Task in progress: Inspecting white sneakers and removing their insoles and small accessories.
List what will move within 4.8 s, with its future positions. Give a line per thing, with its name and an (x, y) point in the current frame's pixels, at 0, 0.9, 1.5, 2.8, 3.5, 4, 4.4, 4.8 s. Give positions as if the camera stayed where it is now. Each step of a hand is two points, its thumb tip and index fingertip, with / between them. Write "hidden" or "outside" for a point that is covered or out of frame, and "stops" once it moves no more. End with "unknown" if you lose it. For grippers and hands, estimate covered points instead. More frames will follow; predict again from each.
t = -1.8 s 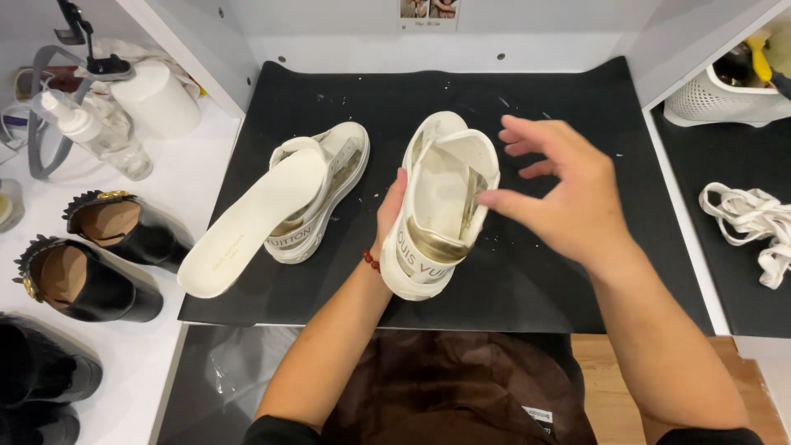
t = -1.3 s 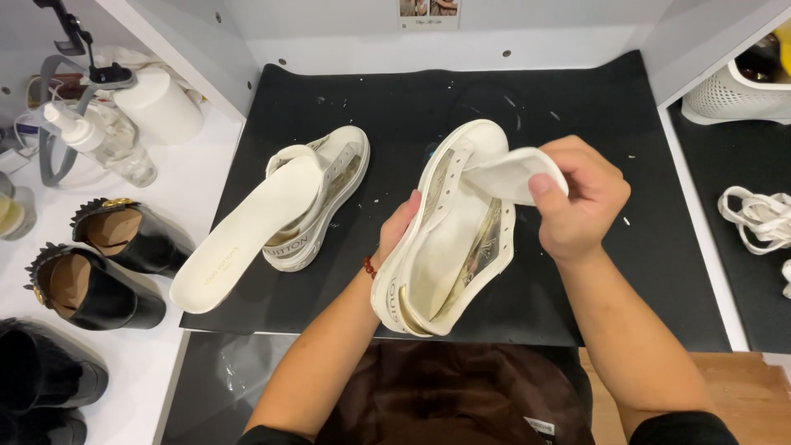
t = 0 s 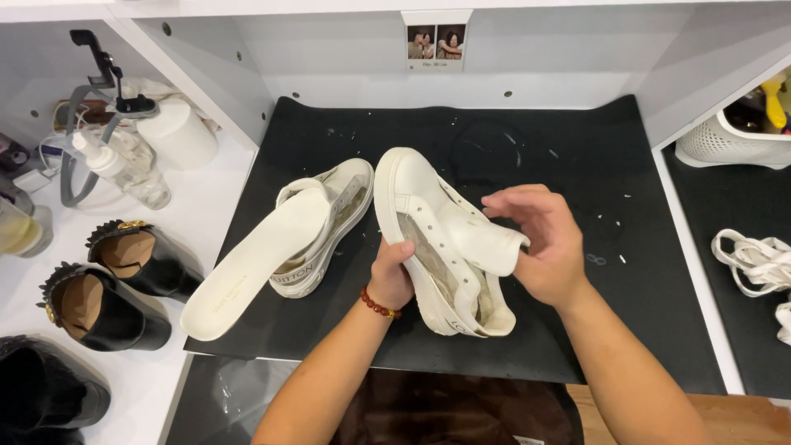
white sneaker with clear side panels: (442, 241) (494, 271) (491, 275) (480, 249) (480, 249) (473, 253) (477, 240) (511, 201)
white insole: (256, 262) (256, 262) (256, 262) (256, 262) (255, 257) (247, 240) (254, 241) (221, 284)
left hand: (409, 244)/(435, 204) (481, 366)/(447, 282) (502, 381)/(450, 289) (470, 349)/(439, 288) (264, 286)/(178, 260) (276, 243)/(216, 225) (291, 242)/(240, 216) (268, 271)/(188, 257)
right hand: (486, 242)/(497, 211) (505, 220)/(527, 191) (530, 248)/(514, 232) (533, 168)/(525, 166) (527, 169)/(517, 157) (476, 217)/(497, 173) (446, 322)/(455, 253) (519, 275)/(566, 207)

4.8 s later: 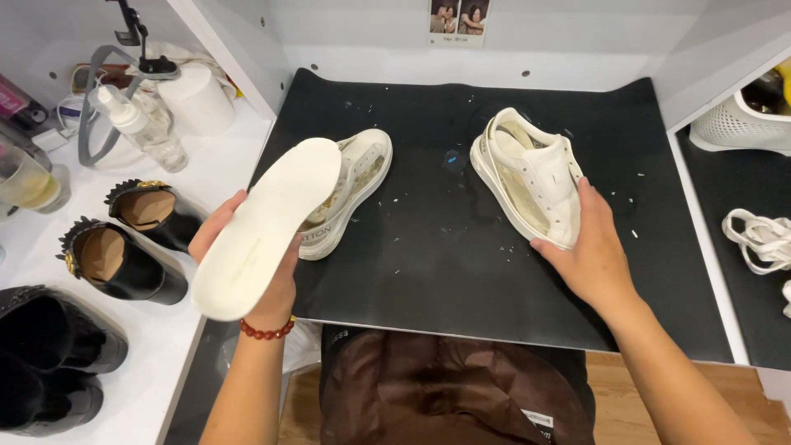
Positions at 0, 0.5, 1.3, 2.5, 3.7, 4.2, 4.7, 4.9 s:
white sneaker with clear side panels: (351, 188) (351, 188) (343, 147) (467, 149) (546, 184) (436, 135) (406, 142) (405, 140)
white insole: (268, 229) (441, 279) (463, 233) (476, 231) stops
small gold lace tag: hidden hidden hidden hidden (445, 265) (437, 305) stops
left hand: (301, 230)/(230, 211) (439, 299)/(438, 265) (324, 144)/(320, 139) (449, 195)/(417, 137) (533, 210)/(510, 158) (423, 175)/(393, 131) (381, 163)/(362, 137) (369, 159)/(356, 137)
right hand: (535, 249)/(583, 183) (449, 271)/(446, 224) (473, 241)/(459, 220) (455, 187)/(416, 180) (457, 206)/(426, 210) (417, 257)/(430, 269) (436, 281)/(422, 274) (437, 281)/(425, 264)

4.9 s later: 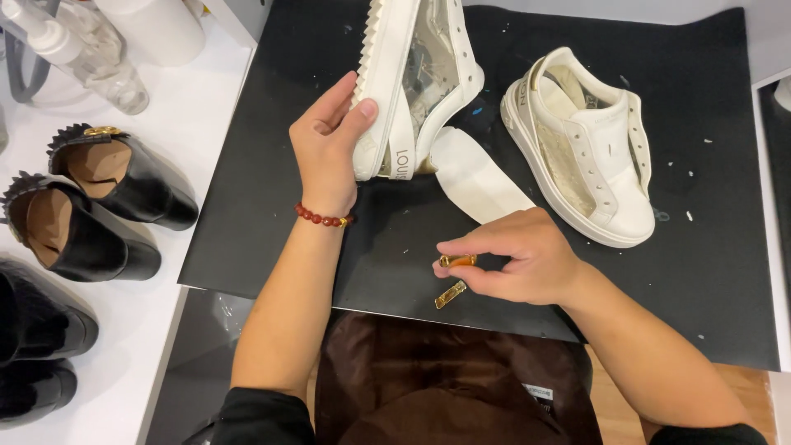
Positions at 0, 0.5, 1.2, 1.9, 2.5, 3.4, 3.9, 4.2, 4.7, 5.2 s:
white sneaker with clear side panels: (418, 80) (422, 82) (394, 62) (400, 60) (399, 59) (396, 57) (366, 51) (333, 101) (308, 154) (334, 206)
white insole: (484, 185) (484, 185) (484, 185) (484, 185) (484, 185) (484, 185) (484, 185) (484, 185) (476, 188) (556, 218)
small gold lace tag: (450, 294) (450, 294) (509, 294) (624, 264) (637, 264) (635, 257) stops
small gold lace tag: (457, 261) (444, 237) (554, 247) (643, 255) (648, 247) (662, 246) (690, 256) (682, 256) (668, 258) (668, 258)
left hand: (371, 106)/(354, 74) (373, 106)/(363, 77) (332, 98)/(373, 76) (349, 101)/(382, 75) (347, 99)/(381, 75) (343, 100)/(377, 73) (397, 127)/(388, 76) (408, 182)/(387, 117) (377, 213)/(359, 162) (372, 272)/(376, 219)
right hand: (454, 271)/(441, 251) (457, 253)/(445, 243) (513, 309)/(515, 298) (665, 265)/(658, 249) (655, 270)/(655, 267) (667, 259)/(671, 247) (678, 269)/(686, 265) (626, 270)/(640, 251) (496, 242)/(501, 210) (579, 297)/(594, 224)

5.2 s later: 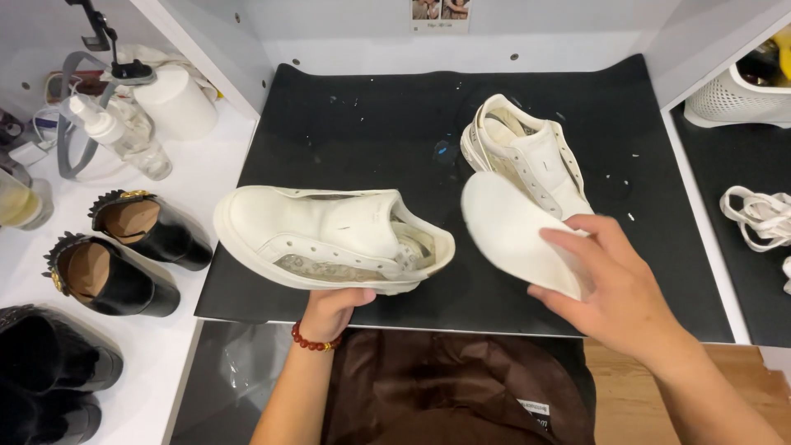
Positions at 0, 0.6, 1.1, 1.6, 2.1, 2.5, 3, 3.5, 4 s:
white sneaker with clear side panels: (334, 239) (358, 262) (377, 266) (369, 296) (371, 297) (365, 285) (364, 288) (374, 285) (378, 281)
white insole: (525, 237) (476, 279) (473, 273) (403, 280) (398, 276) (373, 267) (365, 273) (396, 276) (396, 266)
left hand: (369, 294)/(371, 249) (391, 323)/(402, 280) (400, 313)/(388, 264) (372, 273)/(342, 270) (373, 270)/(345, 265) (327, 241)/(321, 249) (329, 243)/(346, 232) (329, 241)/(344, 238) (326, 317)/(326, 235)
right hand: (544, 293)/(546, 231) (501, 325)/(479, 279) (501, 315)/(476, 275) (440, 317)/(419, 280) (420, 317)/(413, 284) (390, 309)/(390, 279) (381, 310)/(389, 296) (435, 306)/(431, 287) (429, 287)/(425, 273)

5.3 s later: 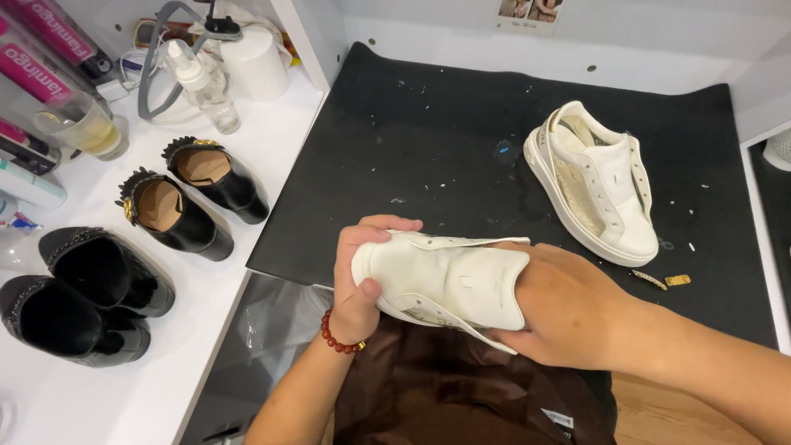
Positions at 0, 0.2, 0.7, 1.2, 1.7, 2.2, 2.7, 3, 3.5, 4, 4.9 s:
white sneaker with clear side panels: (439, 279) (433, 276) (447, 274) (441, 251) (443, 230) (459, 217) (449, 216) (459, 230) (476, 238) stops
white insole: hidden hidden hidden (529, 282) (517, 264) (536, 264) (496, 290) (495, 307) (501, 296) hidden hidden
left hand: (375, 282)/(386, 234) (361, 273)/(381, 232) (376, 262)/(385, 218) (355, 219)/(381, 169) (381, 206)/(401, 156) (422, 222)/(454, 199) (399, 196)/(440, 183) (411, 199)/(458, 195) (426, 198)/(476, 200) (430, 206)/(474, 206) (459, 234)/(474, 203)
right hand: (491, 334)/(467, 289) (490, 324)/(478, 296) (491, 314)/(480, 280) (528, 317)/(522, 265) (506, 302)/(509, 279) (528, 296)/(518, 260) (505, 308)/(491, 271) (504, 325)/(490, 287) (498, 313)/(484, 272) (501, 327)/(485, 274) (482, 326)/(462, 310)

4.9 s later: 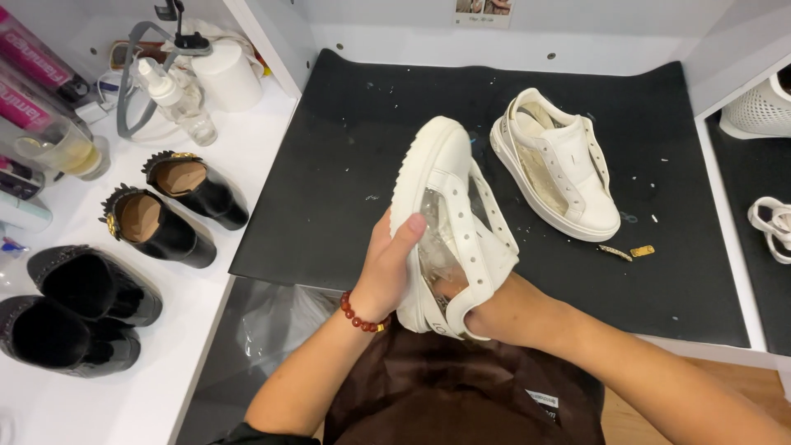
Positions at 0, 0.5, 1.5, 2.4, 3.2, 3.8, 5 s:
white sneaker with clear side panels: (449, 229) (444, 223) (469, 248) (428, 240) (463, 279) (453, 272) (471, 254)
left hand: (423, 223)/(441, 194) (403, 255)/(412, 197) (436, 223)/(448, 193) (366, 199)/(433, 183) (445, 219)/(487, 229) (426, 214)/(472, 226) (437, 260)/(445, 208)
right hand: (457, 312)/(437, 298) (457, 293)/(449, 268) (454, 304)/(449, 294) (485, 338)/(484, 324) (465, 350)/(467, 345) (478, 361)/(473, 343) (448, 311)/(450, 304)

